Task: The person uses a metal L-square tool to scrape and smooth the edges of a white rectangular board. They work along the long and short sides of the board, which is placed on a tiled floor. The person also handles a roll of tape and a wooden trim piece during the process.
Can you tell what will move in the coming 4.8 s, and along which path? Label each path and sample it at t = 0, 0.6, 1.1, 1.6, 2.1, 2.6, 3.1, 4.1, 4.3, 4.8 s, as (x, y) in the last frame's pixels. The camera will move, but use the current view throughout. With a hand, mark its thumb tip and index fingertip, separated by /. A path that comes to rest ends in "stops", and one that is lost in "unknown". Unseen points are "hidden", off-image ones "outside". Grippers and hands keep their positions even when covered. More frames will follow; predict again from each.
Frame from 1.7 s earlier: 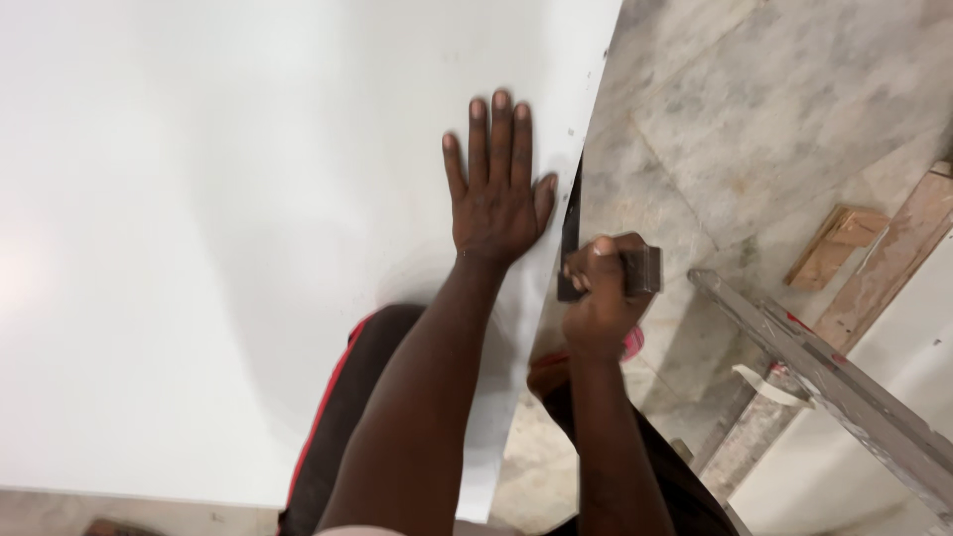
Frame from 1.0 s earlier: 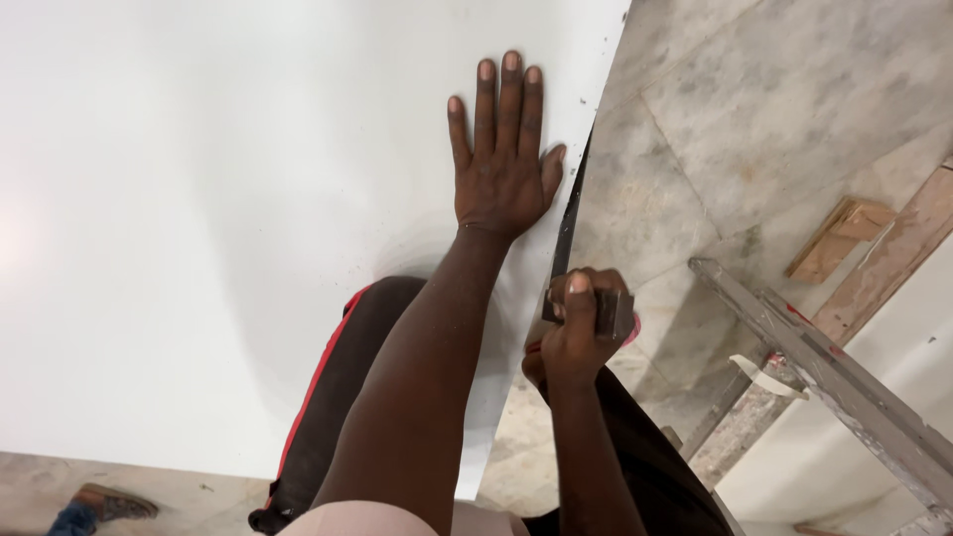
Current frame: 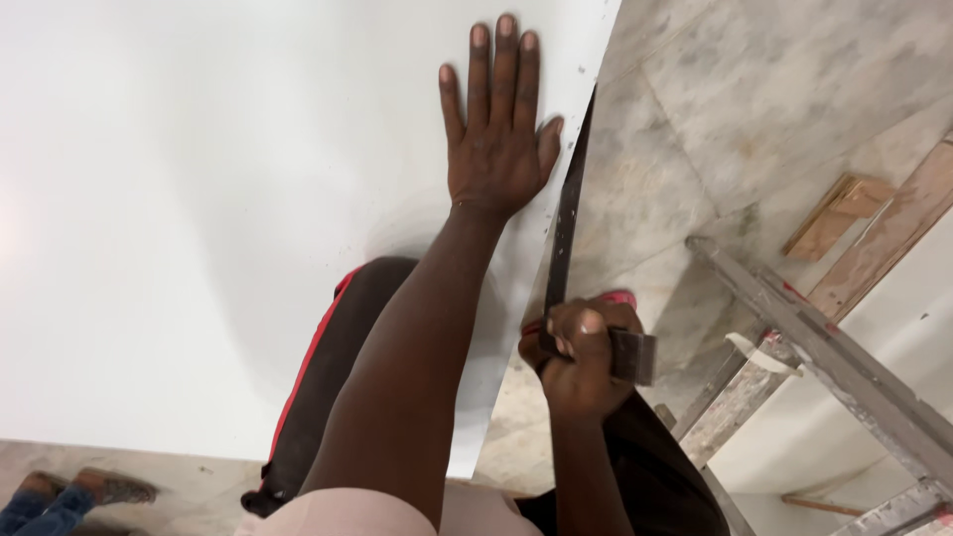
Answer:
metal L-square: (560, 268) (541, 289) (550, 317) (535, 377) (523, 365) (523, 363) (522, 393) (520, 398) (512, 400) (550, 447)
left hand: (551, 123)/(520, 48) (552, 116)/(519, 43) (556, 125)/(520, 51) (543, 156)/(523, 113) (513, 293)/(508, 251) (511, 300)/(505, 257) (510, 296)/(505, 253) (517, 296)/(513, 256) (513, 298)/(507, 255) (512, 297)/(508, 262)
right hand: (577, 308)/(572, 324) (560, 309)/(556, 323) (557, 363)/(557, 373) (548, 399)/(547, 409) (531, 394)/(530, 405) (533, 373)/(534, 385) (534, 420)/(536, 430) (532, 409)/(534, 418) (515, 423)/(514, 430) (580, 477)/(580, 487)

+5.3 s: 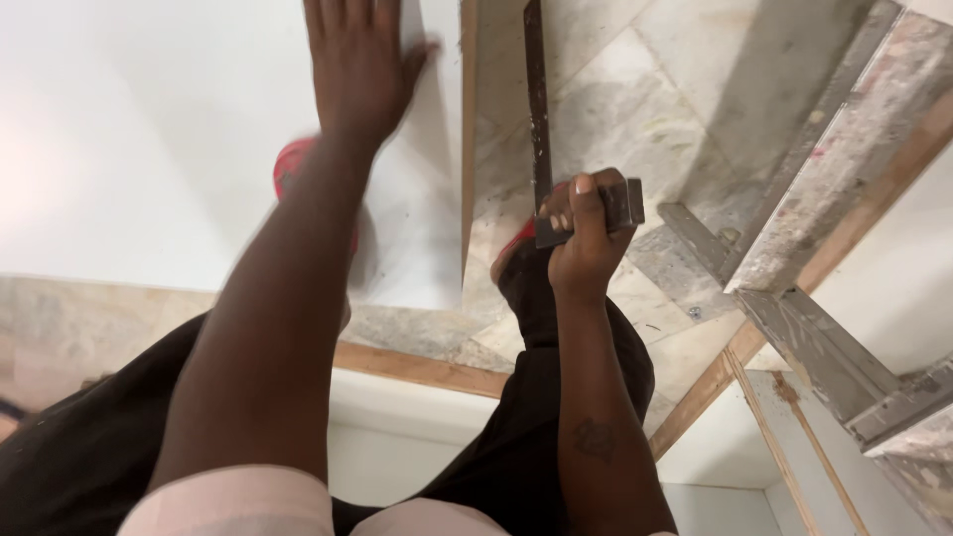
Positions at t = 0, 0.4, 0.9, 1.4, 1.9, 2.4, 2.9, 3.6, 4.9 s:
metal L-square: (542, 164) (525, 240) (493, 264) (477, 220) (416, 116) (419, 91) (428, 122) (430, 172) (436, 247)
left hand: (429, 47)/outside (441, 129)/(395, 15) (442, 122)/(399, 18) (436, 92)/(412, 30) (428, 89)/(408, 31) (421, 97)/(410, 41) (424, 83)/(411, 27) (429, 84)/(410, 27) (443, 232)/(434, 196)
right hand: (582, 175)/(581, 204) (556, 255)/(555, 277) (514, 291)/(512, 307) (510, 277)/(507, 290) (449, 165)/(457, 196) (443, 136)/(452, 168) (442, 130)/(452, 149) (445, 179)/(451, 200) (460, 245)/(466, 263)

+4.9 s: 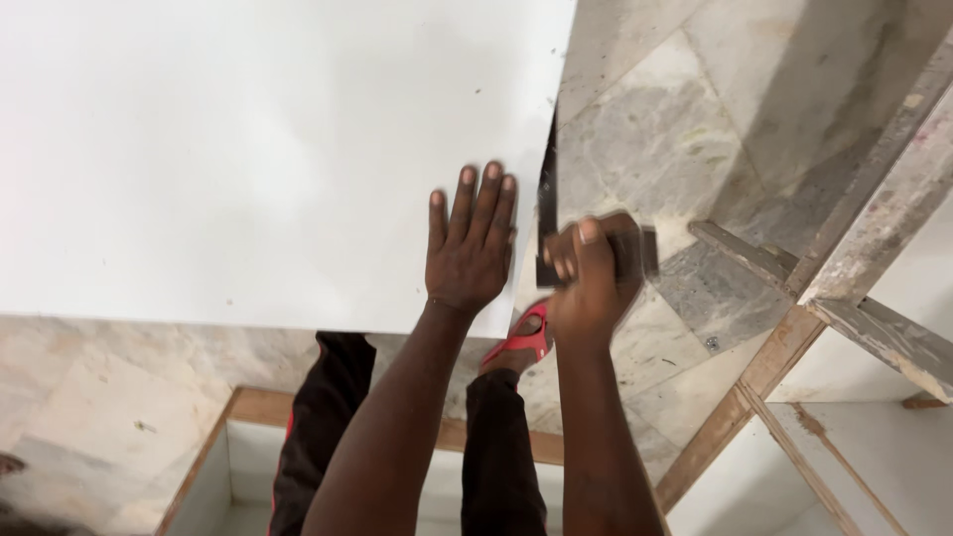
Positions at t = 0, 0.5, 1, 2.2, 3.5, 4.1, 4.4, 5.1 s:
metal L-square: (546, 216) (544, 232) (526, 260) (515, 311) (506, 362) (509, 383) (510, 369) (527, 402)
left hand: (510, 219)/(505, 171) (505, 215)/(508, 166) (498, 212)/(506, 166) (500, 220)/(503, 175) (495, 274)/(487, 237) (502, 285)/(487, 237) (503, 300)/(486, 250) (515, 331)/(526, 299)
right hand: (586, 210)/(590, 236) (580, 246)/(581, 268) (555, 309)/(552, 323) (534, 321)/(535, 332) (528, 375)/(530, 384) (542, 423)/(544, 439) (530, 414)/(531, 423) (552, 424)/(547, 444)

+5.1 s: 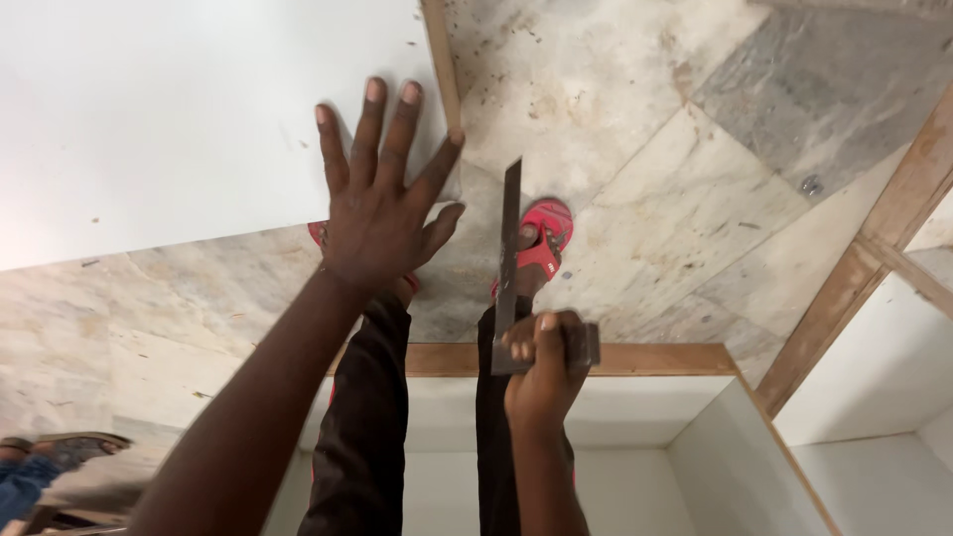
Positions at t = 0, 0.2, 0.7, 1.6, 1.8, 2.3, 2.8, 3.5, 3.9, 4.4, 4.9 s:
metal L-square: (506, 290) (485, 323) (524, 303) (559, 244) (547, 248) (551, 255) (553, 256) (542, 254) (542, 252) (536, 252) (551, 247)
left hand: (460, 187)/(456, 127) (466, 191)/(445, 202) (531, 256)/(549, 233) (415, 202)/(449, 162) (451, 200)/(461, 145) (441, 169)/(448, 160) (429, 166)/(454, 172) (462, 224)/(457, 199) (451, 197)/(465, 130) (465, 181)/(466, 183) (490, 276)/(481, 273)
right hand: (546, 314)/(544, 344) (508, 336)/(510, 361) (549, 313)/(544, 328) (617, 322)/(603, 325) (604, 321)/(592, 326) (604, 322)/(594, 327) (605, 319)/(594, 325) (591, 314)/(583, 318) (588, 312)/(581, 318) (593, 312)/(584, 316) (610, 306)/(602, 308)

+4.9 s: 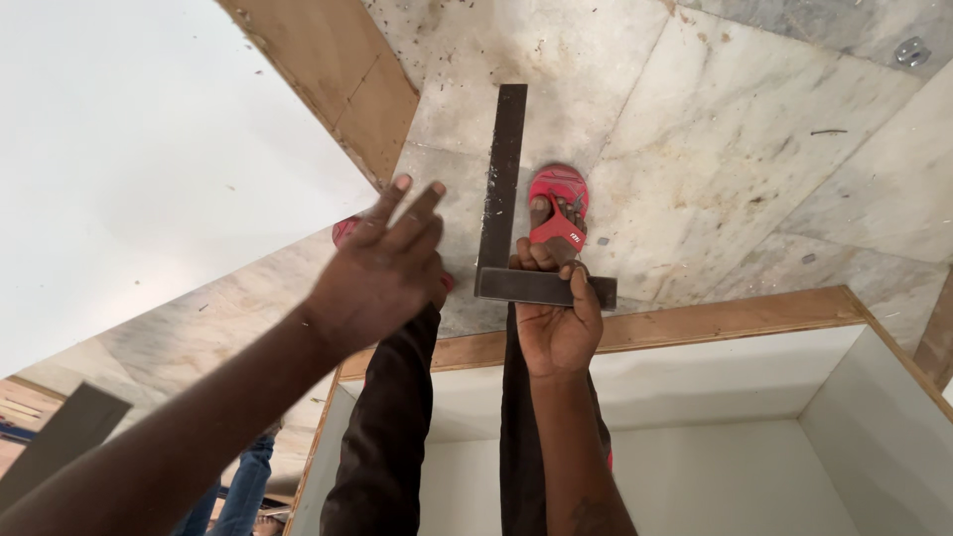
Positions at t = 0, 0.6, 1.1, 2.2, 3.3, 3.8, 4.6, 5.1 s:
metal L-square: (499, 219) (505, 358) hidden hidden outside outside outside outside
left hand: (421, 265)/(413, 263) (458, 480)/(453, 443) unknown
right hand: (583, 269)/(567, 274) outside unknown

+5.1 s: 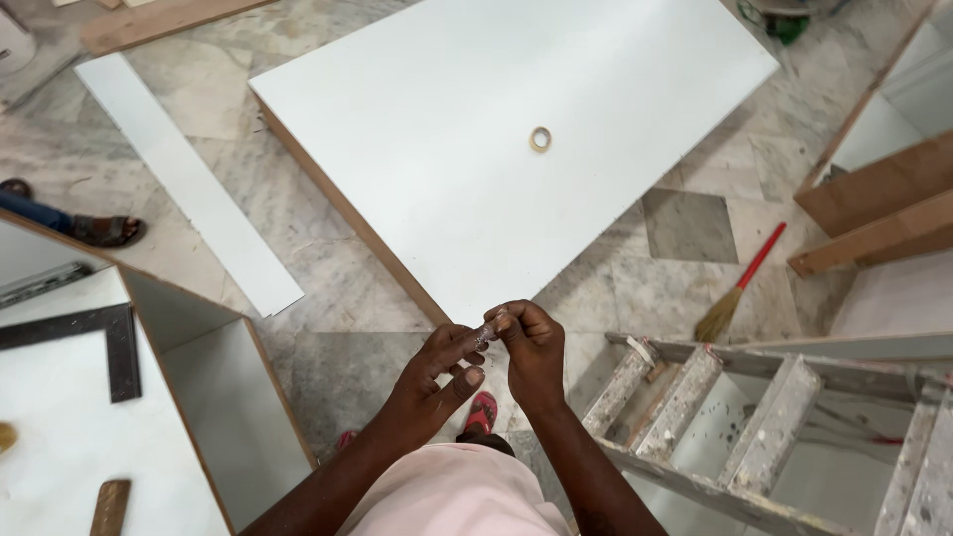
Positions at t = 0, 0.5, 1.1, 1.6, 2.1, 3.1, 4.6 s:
left hand: (482, 374)/(493, 332) (660, 390)/(649, 305) (686, 347)/(687, 295) (670, 253)/(665, 257) (796, 192)/(786, 203) (855, 99)/(844, 106) (549, 141)/(541, 128)
right hand: (499, 317)/(492, 320) (646, 310)/(645, 290) (725, 304)/(726, 299) (847, 293)/(820, 294) (927, 205)/(886, 204) outside (655, 103)/(654, 90)

